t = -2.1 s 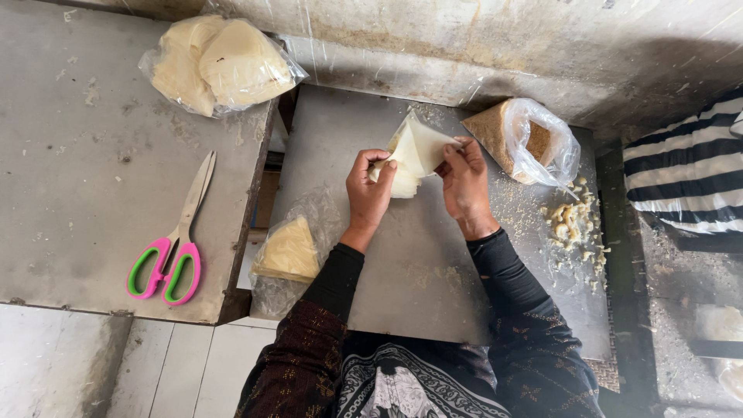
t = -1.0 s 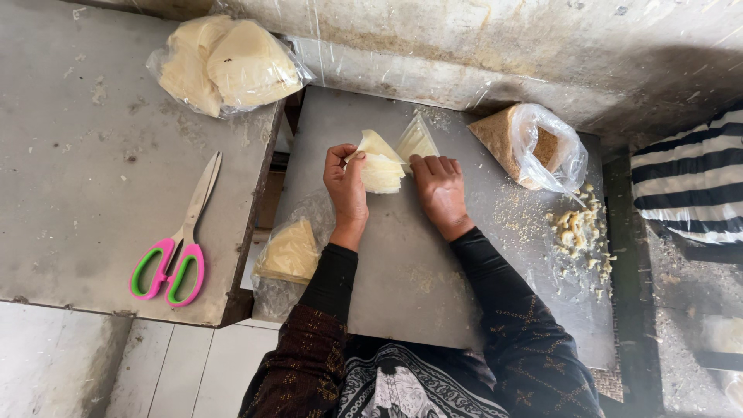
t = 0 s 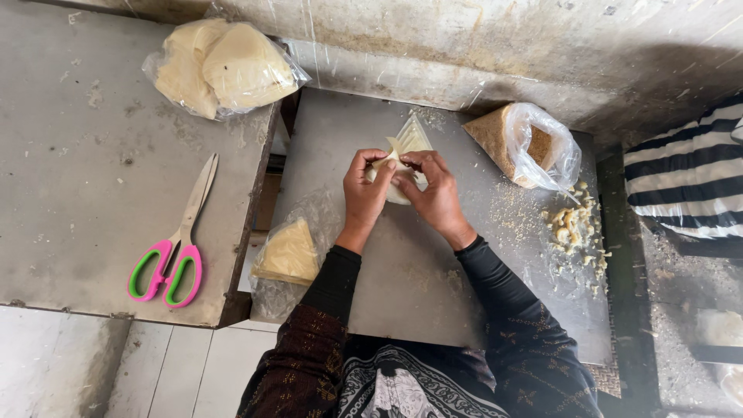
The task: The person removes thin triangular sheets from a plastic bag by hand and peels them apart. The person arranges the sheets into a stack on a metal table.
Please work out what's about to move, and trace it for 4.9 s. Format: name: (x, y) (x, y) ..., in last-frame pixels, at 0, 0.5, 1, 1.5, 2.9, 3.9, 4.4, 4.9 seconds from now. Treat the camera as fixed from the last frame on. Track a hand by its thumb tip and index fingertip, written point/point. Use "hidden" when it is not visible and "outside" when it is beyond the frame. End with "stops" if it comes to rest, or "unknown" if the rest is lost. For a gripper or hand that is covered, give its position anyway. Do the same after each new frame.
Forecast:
bundle of triangular pastry sheets: (395, 178) (396, 174) (381, 166) (381, 167) (400, 173) (401, 179) (379, 167) (373, 165)
thin triangular pastry sheet: hidden (436, 156) (413, 149) (413, 150) hidden hidden (415, 162) hidden
thin triangular pastry sheet: hidden hidden hidden hidden hidden (423, 158) (459, 138) (413, 159)
left hand: (391, 162)/(385, 156) (385, 157)/(381, 153) (365, 150)/(361, 148) (366, 151)/(361, 148) (392, 163)/(392, 152) (392, 166)/(390, 160) (361, 157)/(358, 151) (353, 156)/(350, 150)
right hand: (398, 180)/(406, 161) (454, 148)/(450, 145) (419, 164)/(420, 159) (411, 178)/(407, 171) (404, 171)/(411, 155) (433, 156)/(428, 152) (460, 145)/(459, 142) (411, 183)/(404, 170)

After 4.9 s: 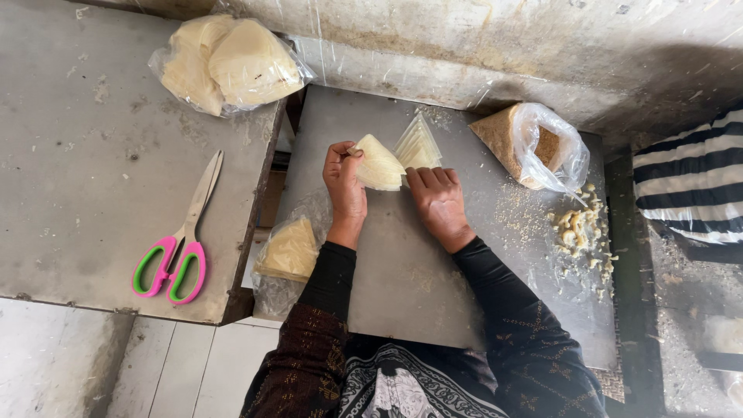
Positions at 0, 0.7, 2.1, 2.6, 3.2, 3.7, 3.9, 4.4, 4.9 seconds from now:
bundle of triangular pastry sheets: (378, 164) (383, 166) (403, 178) (405, 182) (405, 185) (383, 165) stops
thin triangular pastry sheet: hidden hidden hidden hidden (419, 162) (469, 141) (419, 161) (422, 169) (421, 171)
left hand: (358, 155)/(355, 149) (364, 156)/(361, 150) (409, 167)/(400, 158) (412, 169)/(404, 161) (407, 167)/(399, 163) (371, 151)/(364, 148) (369, 151)/(361, 148) (371, 152)/(363, 149) (374, 152)/(367, 150)
right hand: (416, 182)/(410, 169) (413, 182)/(412, 180) (417, 173)/(418, 164) (424, 168)/(425, 167) (416, 176)/(419, 163) (464, 146)/(464, 143) (433, 168)/(433, 162) (416, 199)/(408, 183) (412, 202)/(406, 192)

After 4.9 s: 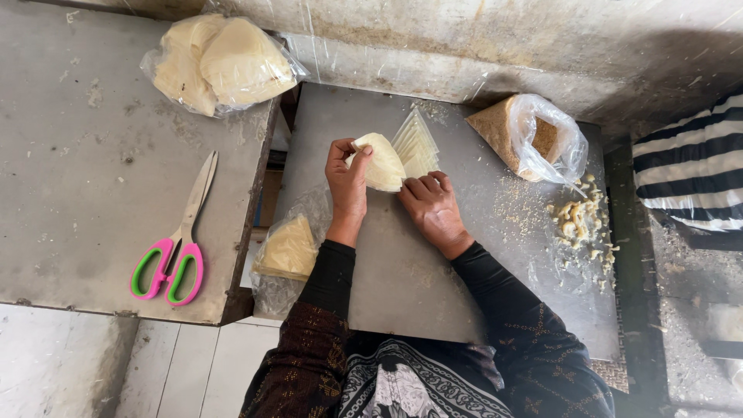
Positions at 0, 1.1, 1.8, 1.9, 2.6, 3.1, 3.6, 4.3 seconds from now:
bundle of triangular pastry sheets: (381, 163) (404, 177) (406, 180) (407, 179) (407, 182) (406, 183) (396, 172) (377, 162)
thin triangular pastry sheet: hidden hidden hidden hidden hidden (420, 166) (444, 155) (414, 172)
left hand: (369, 149)/(361, 147) (405, 168)/(400, 158) (410, 169)/(402, 160) (410, 169)/(403, 160) (410, 167)/(402, 159) (410, 168)/(399, 161) (392, 161)/(383, 155) (368, 150)/(358, 145)
right hand: (408, 198)/(401, 188) (414, 183)/(420, 164) (417, 180)/(422, 168) (421, 176)/(422, 166) (424, 175)/(420, 169) (429, 168)/(426, 162) (455, 156)/(453, 150) (410, 200)/(403, 187)

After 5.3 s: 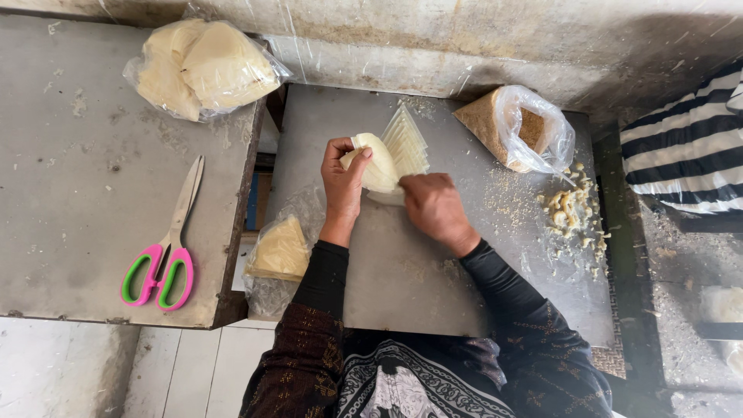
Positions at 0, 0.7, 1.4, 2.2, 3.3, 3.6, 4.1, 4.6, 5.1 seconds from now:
bundle of triangular pastry sheets: (376, 163) (399, 179) (403, 182) (403, 186) (408, 189) (407, 191) (407, 190) (406, 188) (399, 177)
thin triangular pastry sheet: hidden hidden hidden hidden hidden hidden hidden (420, 170) (431, 154)
left hand: (369, 151)/(358, 148) (401, 168)/(394, 159) (407, 174)/(395, 161) (409, 171)/(401, 164) (409, 174)/(405, 170) (408, 174)/(405, 170) (402, 173)/(399, 168) (403, 172)/(400, 167) (388, 164)/(384, 159)
right hand: (409, 187)/(404, 183) (411, 179)/(414, 164) (420, 172)/(420, 169) (420, 172)/(417, 165) (425, 174)/(426, 170) (423, 176)/(425, 172) (431, 168)/(428, 165) (423, 168)/(423, 166) (453, 151)/(448, 147)

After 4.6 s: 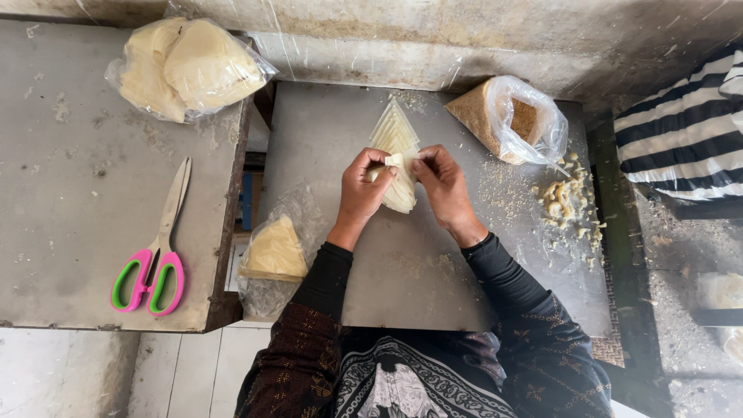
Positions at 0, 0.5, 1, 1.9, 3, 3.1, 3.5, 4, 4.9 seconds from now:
bundle of triangular pastry sheets: (397, 185) (390, 173) (361, 162) (355, 160) (380, 172) (384, 177) (388, 179) (370, 165) (355, 161)
thin triangular pastry sheet: (411, 166) (422, 149) (451, 137) (394, 173) hidden hidden hidden hidden hidden
thin triangular pastry sheet: hidden hidden hidden hidden hidden hidden (407, 157) (434, 142) (388, 181)
left hand: (394, 168)/(390, 163) (378, 161)/(374, 155) (343, 150)/(339, 143) (336, 148)/(330, 141) (374, 158)/(369, 153) (384, 162)/(379, 157) (386, 163)/(381, 158) (355, 152)/(349, 148) (340, 148)/(333, 144)
right hand: (414, 164)/(414, 162) (444, 145)/(438, 141) (472, 133)/(470, 133) (387, 206)/(378, 188) (405, 174)/(410, 165) (397, 182)/(405, 167) (413, 166)/(416, 161) (456, 141)/(452, 138) (386, 212)/(377, 200)

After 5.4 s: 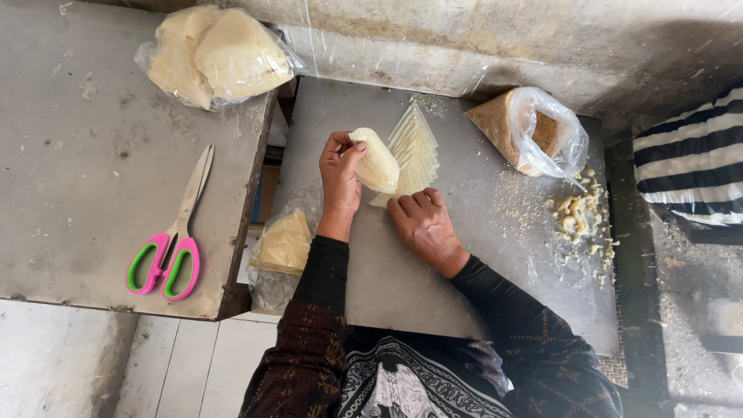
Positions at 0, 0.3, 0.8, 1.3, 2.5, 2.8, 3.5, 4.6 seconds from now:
bundle of triangular pastry sheets: (376, 160) (379, 163) (404, 179) (405, 185) stops
thin triangular pastry sheet: (406, 183) (395, 198) hidden hidden hidden hidden hidden hidden
left hand: (362, 146)/(356, 142) (368, 148)/(361, 144) (409, 164)/(405, 158) (407, 166)/(402, 163) (416, 169)/(409, 161) (416, 169)/(409, 163) (418, 172)/(408, 159) (411, 168)/(398, 161)
right hand: (399, 215)/(394, 203) (407, 197)/(406, 196) (413, 183)/(425, 165) (428, 175)/(427, 168) (428, 178)/(429, 169) (428, 176)/(427, 170) (431, 176)/(433, 170) (444, 164)/(439, 162)

